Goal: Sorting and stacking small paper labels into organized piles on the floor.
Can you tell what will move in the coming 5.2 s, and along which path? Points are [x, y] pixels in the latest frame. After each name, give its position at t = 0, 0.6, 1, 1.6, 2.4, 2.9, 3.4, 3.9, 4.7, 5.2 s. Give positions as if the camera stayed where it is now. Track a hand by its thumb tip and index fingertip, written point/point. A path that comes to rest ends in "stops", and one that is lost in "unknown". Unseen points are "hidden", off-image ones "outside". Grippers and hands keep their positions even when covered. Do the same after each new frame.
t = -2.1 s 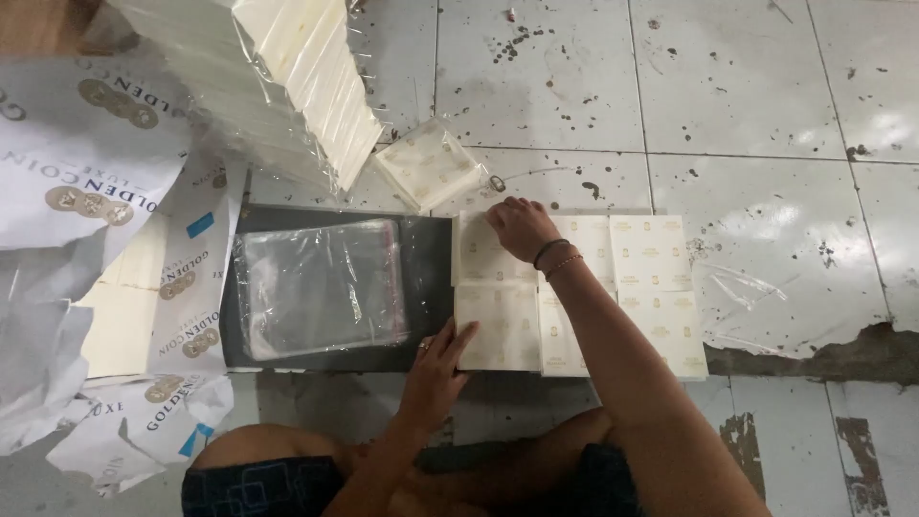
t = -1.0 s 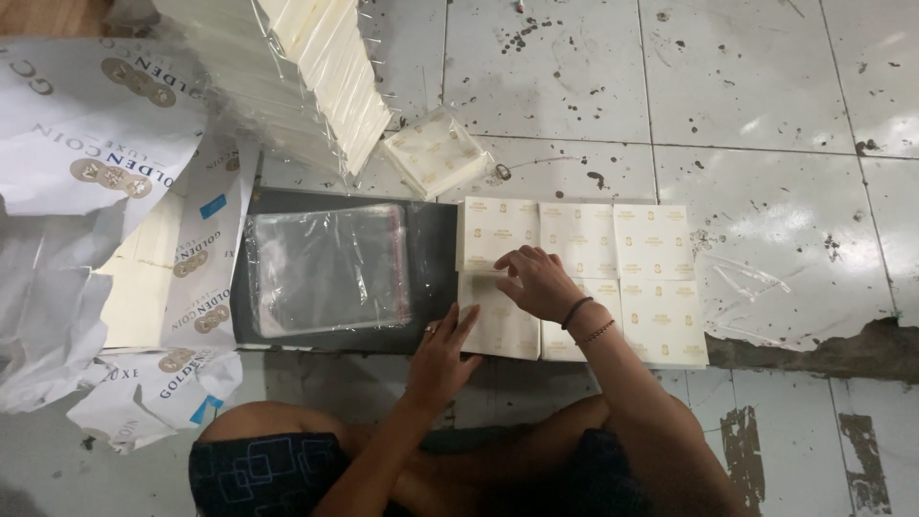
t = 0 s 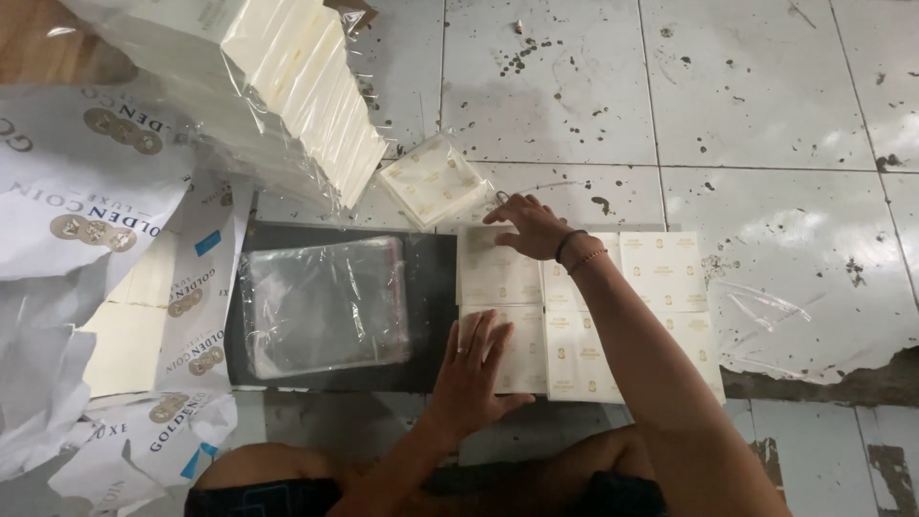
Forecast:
left hand: [536, 396]/[509, 326] [534, 398]/[506, 316] [534, 399]/[504, 317] [531, 404]/[504, 319] [525, 391]/[506, 313] [511, 304]/[473, 261] [528, 306]/[521, 265] [538, 312]/[532, 268] [532, 316]/[530, 270] [531, 315]/[528, 271]
right hand: [496, 240]/[486, 225] [496, 248]/[490, 220] [501, 327]/[499, 303] [509, 327]/[501, 308] [525, 329]/[535, 293] [566, 297]/[581, 265] [543, 302]/[543, 271] [542, 302]/[545, 269] [541, 281]/[540, 265] [535, 278]/[543, 265]

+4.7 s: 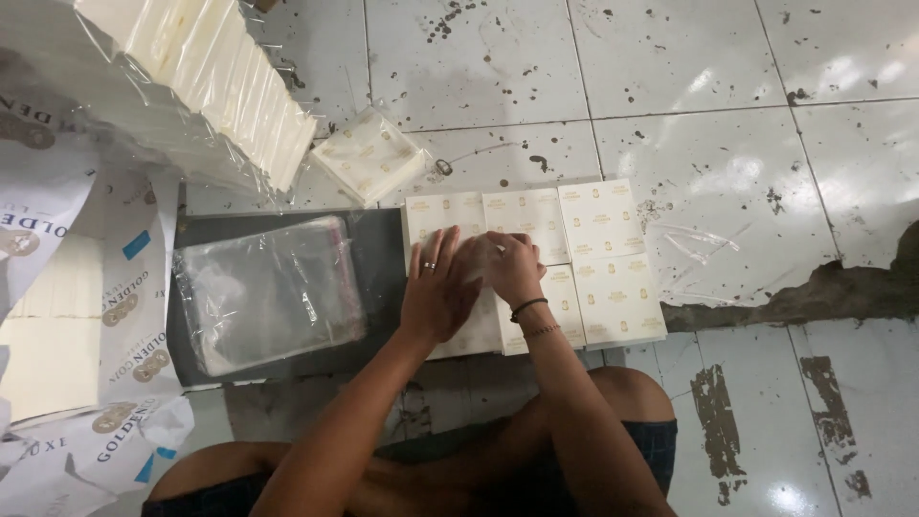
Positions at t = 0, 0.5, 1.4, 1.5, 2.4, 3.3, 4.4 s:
left hand: [481, 282]/[474, 238] [480, 281]/[471, 239] [500, 293]/[484, 241] [508, 288]/[497, 237] [508, 286]/[501, 240] [526, 244]/[523, 209] [533, 262]/[538, 223]
right hand: [490, 249]/[487, 234] [481, 245]/[489, 233] [564, 238]/[567, 223] [558, 238]/[563, 223] [523, 232]/[512, 218] [534, 375]/[525, 313] [525, 322]/[536, 266]

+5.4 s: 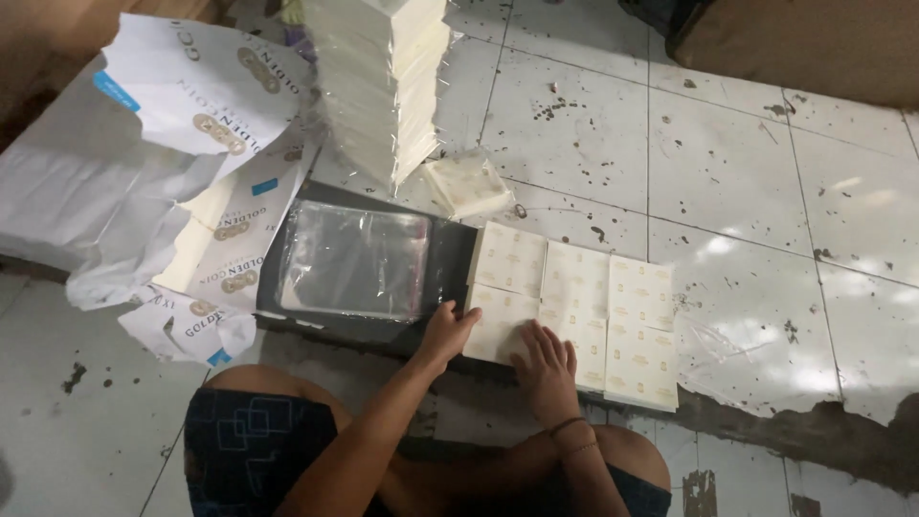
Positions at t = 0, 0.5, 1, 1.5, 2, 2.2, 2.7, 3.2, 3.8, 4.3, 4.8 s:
stack of cream paper labels with gold print: [500, 325] [501, 323] [505, 324] [500, 320] [498, 328] [499, 324] [529, 348] [604, 361] [601, 374] [602, 376] [597, 381]
left hand: [481, 309]/[454, 305] [510, 309]/[457, 296] [491, 341]/[489, 308] [496, 331]/[484, 301] [496, 341]/[482, 314] [488, 332]/[474, 313] [518, 337]/[512, 339] [458, 284]/[443, 267] [398, 279]/[387, 285] [414, 275]/[411, 270] [352, 277]/[299, 239]
right hand: [511, 357]/[521, 329] [513, 360]/[520, 330] [506, 349]/[523, 307] [501, 340]/[515, 313] [505, 340]/[518, 319] [501, 343]/[518, 311] [546, 382]/[539, 368] [623, 389]/[611, 373] [621, 401]/[622, 372] [625, 402]/[627, 369] [620, 404]/[612, 380]

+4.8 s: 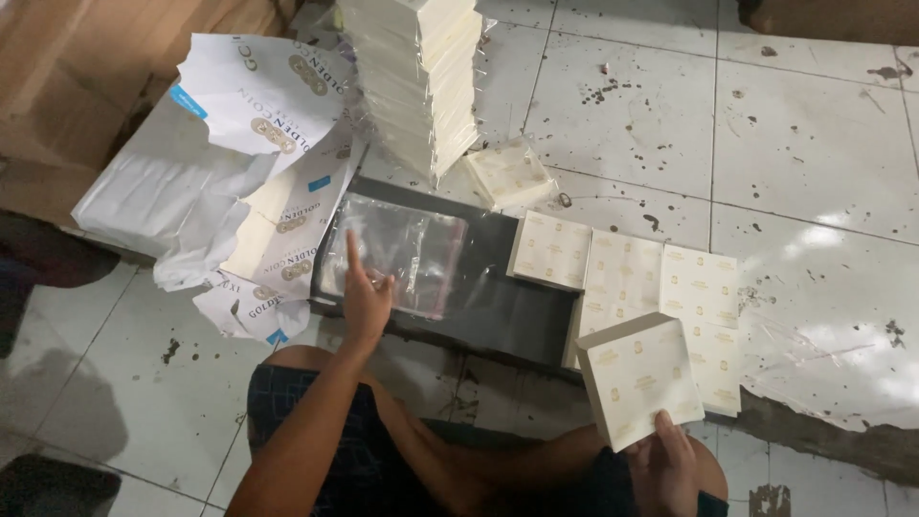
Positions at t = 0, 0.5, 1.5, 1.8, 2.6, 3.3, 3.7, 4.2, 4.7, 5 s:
stack of cream paper labels with gold print: [640, 381] [623, 387] [499, 361] [517, 346] [519, 340] [516, 336] [529, 324] [527, 322] [535, 324] [526, 335]
clear plastic bag: [395, 256] [398, 257] [448, 264] [470, 271] [473, 270] [496, 286] [511, 286] [530, 311] [544, 328] [537, 331]
left hand: [395, 269]/[346, 232] [414, 296]/[421, 292] [475, 307]/[474, 305] [480, 327]/[483, 314] [452, 310]/[463, 297] [505, 347]/[520, 326] [490, 297]/[445, 250] [512, 312]/[505, 303] [518, 341]/[510, 304] [509, 348]/[499, 328]
right hand: [663, 406]/[658, 381] [645, 414]/[634, 401] [529, 372]/[520, 357] [546, 361]/[535, 349] [546, 360]/[537, 355] [533, 358]/[527, 346] [546, 355]/[543, 338] [549, 356]/[545, 369] [558, 361]/[548, 343] [553, 364]/[543, 350]

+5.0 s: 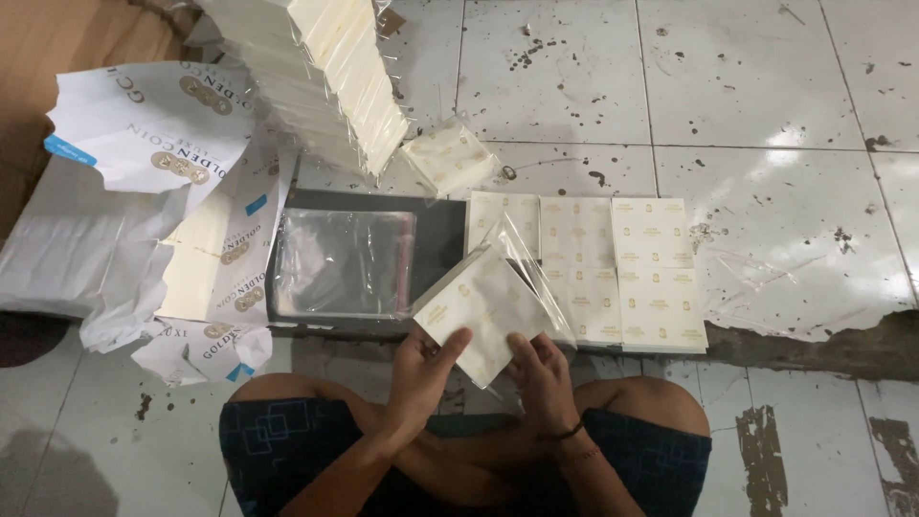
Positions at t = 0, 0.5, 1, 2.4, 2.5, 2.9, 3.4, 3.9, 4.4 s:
stack of cream paper labels with gold print: [482, 314] [468, 342] [499, 327] [602, 270] [603, 272] [608, 265] [601, 275] stops
clear plastic bag: [491, 309] [483, 332] [513, 327] [603, 264] [604, 267] [611, 259] [604, 265] stops
left hand: [464, 332]/[456, 313] [467, 332]/[457, 305] [504, 337]/[494, 316] [574, 283]/[564, 247] [580, 274]/[572, 246] [576, 247]/[578, 241] [561, 233]/[560, 230] [551, 233]/[545, 228] [554, 232]/[554, 228]
right hand: [515, 337]/[505, 325] [500, 340]/[489, 327] [533, 325]/[519, 304] [613, 290]/[619, 265] [619, 292]/[632, 255] [658, 263]/[647, 260] [665, 239]/[681, 224] [551, 230]/[553, 230] [557, 233]/[561, 234]

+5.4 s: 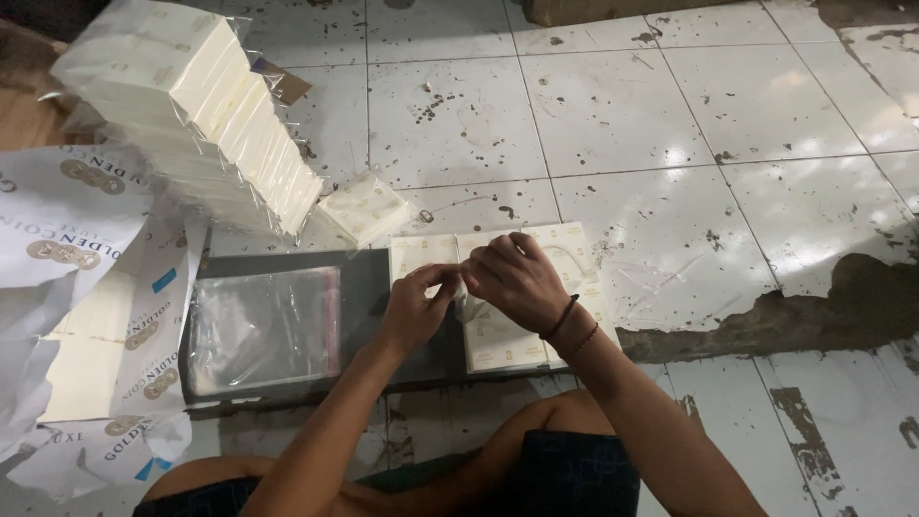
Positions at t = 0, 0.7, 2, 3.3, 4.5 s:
thin peel-off adhesive liner strip: [468, 273] [748, 315] hidden hidden hidden
left hand: [458, 279]/[468, 270] [453, 271]/[468, 272] [489, 314]/[472, 283] [493, 288]/[493, 282] [474, 257]/[471, 262]
right hand: [459, 273]/[476, 272] [783, 325]/[783, 296] [539, 321]/[542, 295] [553, 272]/[555, 281] [540, 255]/[538, 261]

